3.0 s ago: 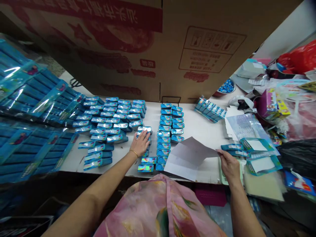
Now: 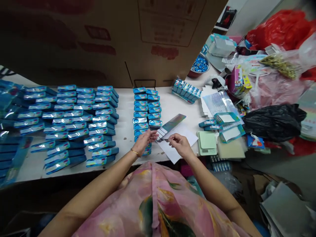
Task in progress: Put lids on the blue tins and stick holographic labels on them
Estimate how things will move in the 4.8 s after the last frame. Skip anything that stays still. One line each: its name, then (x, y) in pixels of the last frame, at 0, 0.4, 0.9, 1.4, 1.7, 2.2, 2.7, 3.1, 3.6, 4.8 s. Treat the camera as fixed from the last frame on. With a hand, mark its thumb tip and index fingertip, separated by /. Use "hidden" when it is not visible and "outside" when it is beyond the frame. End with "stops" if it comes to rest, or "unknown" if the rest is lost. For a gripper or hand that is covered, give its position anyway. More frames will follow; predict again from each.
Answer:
holographic label sheet: (169, 128) (169, 128) (169, 128) (169, 128) (165, 125) (172, 128) (175, 130) (166, 121) stops
holographic label strip: (164, 140) (139, 152) (137, 154) (141, 153) stops
holographic label strip: hidden hidden hidden hidden hidden hidden hidden (168, 136) (139, 148) (141, 145)
left hand: (153, 131)/(157, 131) (134, 152)/(135, 147) (132, 154)/(132, 149) (132, 150)/(133, 147) (147, 135)/(149, 133) (171, 131)/(170, 131) (174, 132)/(174, 131) (161, 134)/(161, 132) (134, 148)/(133, 143) (161, 129)/(163, 128)
right hand: (169, 140)/(169, 140) (146, 151)/(147, 152) (145, 152)/(145, 153) (149, 157)/(145, 151) (167, 126)/(162, 122) (185, 131)/(180, 129) (180, 130)/(177, 130) (173, 136)/(173, 137) (145, 146)/(145, 147) unknown

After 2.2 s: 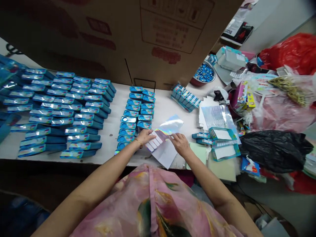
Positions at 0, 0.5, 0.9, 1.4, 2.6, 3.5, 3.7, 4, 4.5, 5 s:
holographic label sheet: (163, 134) (166, 136) (158, 125) (158, 125) (157, 127) (160, 142) (158, 143) (158, 139) (155, 136) (155, 136)
holographic label strip: hidden hidden (150, 143) (119, 149) (122, 146) stops
holographic label strip: hidden hidden hidden hidden hidden hidden hidden (155, 134) (125, 138) (124, 133)
left hand: (158, 137)/(156, 137) (161, 139)/(162, 138) (143, 139)/(146, 136) (114, 148)/(115, 142) (147, 134)/(150, 133) (158, 139)/(158, 138) (155, 139)/(157, 136) (151, 136)/(153, 132) (121, 137)/(121, 131) (117, 131)/(117, 126)
right hand: (171, 141)/(167, 138) (167, 138)/(164, 138) (155, 144)/(155, 145) (126, 148)/(126, 149) unknown

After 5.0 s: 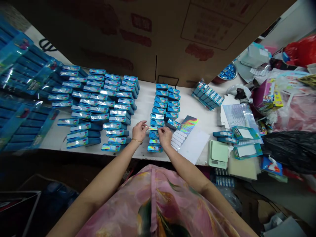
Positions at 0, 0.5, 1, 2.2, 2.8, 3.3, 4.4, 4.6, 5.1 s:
holographic label sheet: (182, 133) (182, 133) (186, 136) (182, 132) (182, 132) (182, 132) (180, 134) (188, 140) (190, 141)
holographic label strip: hidden hidden hidden (190, 136) (153, 135) (154, 135) stops
left hand: (149, 127)/(147, 122) (145, 130)/(150, 128) (185, 131)/(183, 126) (182, 131)/(182, 131) (148, 135)/(145, 131) (149, 134)/(148, 132) (157, 131)/(154, 126) (181, 135)/(177, 127) (190, 134)/(188, 137)
right hand: (159, 128)/(158, 129) (161, 133)/(157, 128) (196, 130)/(196, 128) (198, 136)/(197, 137) (159, 134)/(158, 136) (160, 139)/(157, 134) (191, 127)/(193, 125) (199, 136)/(199, 134) (198, 134)/(194, 127)

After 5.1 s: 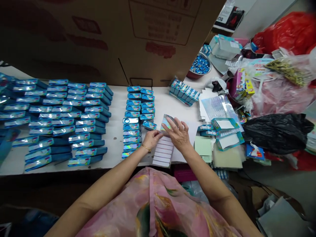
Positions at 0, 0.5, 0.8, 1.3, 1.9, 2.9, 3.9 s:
holographic label sheet: (166, 142) (159, 142) (156, 145) (152, 137) (154, 147) stops
holographic label strip: hidden hidden hidden hidden (144, 123) (129, 127) (132, 127)
left hand: (163, 134)/(162, 137) (158, 135)/(159, 136) (157, 136)/(158, 137) (149, 131)/(151, 131) (150, 144)/(152, 139) (118, 127)/(118, 122) (150, 135)/(152, 130)
right hand: (168, 133)/(162, 127) (166, 132)/(160, 130) (165, 135)/(158, 132) (161, 133)/(159, 134) (138, 123)/(138, 124) (131, 126)/(132, 127) (166, 126)/(167, 125)

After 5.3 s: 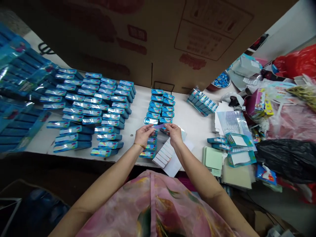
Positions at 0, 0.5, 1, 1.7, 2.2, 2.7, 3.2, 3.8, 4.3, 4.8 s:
holographic label sheet: (168, 150) (168, 150) (168, 150) (173, 149) (173, 148) (173, 142) stops
holographic label strip: (159, 126) (148, 121) stops
holographic label strip: hidden hidden hidden hidden hidden (176, 128) (151, 120) (151, 118) (174, 143) (173, 144)
left hand: (155, 127)/(153, 124) (143, 119)/(142, 116) (141, 122)/(145, 120) (174, 141)/(174, 139) (174, 138)/(176, 135) (167, 129)/(170, 128) (147, 118)/(145, 114) (146, 116)/(144, 111) (169, 140)/(172, 137) (171, 141)/(169, 137)
right hand: (165, 124)/(165, 125) (155, 120)/(153, 122) (154, 125)/(151, 120) (183, 132)/(182, 132) (183, 137)/(180, 135) (181, 128)/(182, 130) (157, 118)/(158, 121) (157, 117)/(157, 120) (180, 144)/(179, 147) (176, 146)/(176, 146)

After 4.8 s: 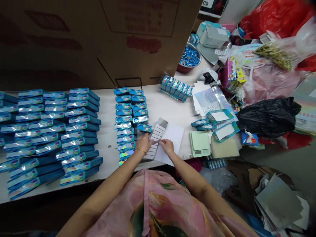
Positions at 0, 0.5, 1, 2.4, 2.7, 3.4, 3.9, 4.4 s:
holographic label sheet: (156, 138) (161, 142) (163, 147) (154, 133) (154, 133) (153, 138) (156, 142) (156, 144)
left hand: (151, 139)/(150, 136) (161, 139)/(162, 136) (170, 132)/(170, 131) (113, 120)/(111, 118) (114, 120)/(113, 117) (136, 128)/(139, 125) (162, 127)/(163, 126) (163, 128)/(164, 124)
right hand: (160, 142)/(160, 142) (170, 126)/(167, 127) (175, 131)/(170, 130) (125, 119)/(124, 121) (126, 119)/(126, 119) (165, 120)/(170, 116) (172, 125)/(171, 119) (167, 128)/(161, 125)

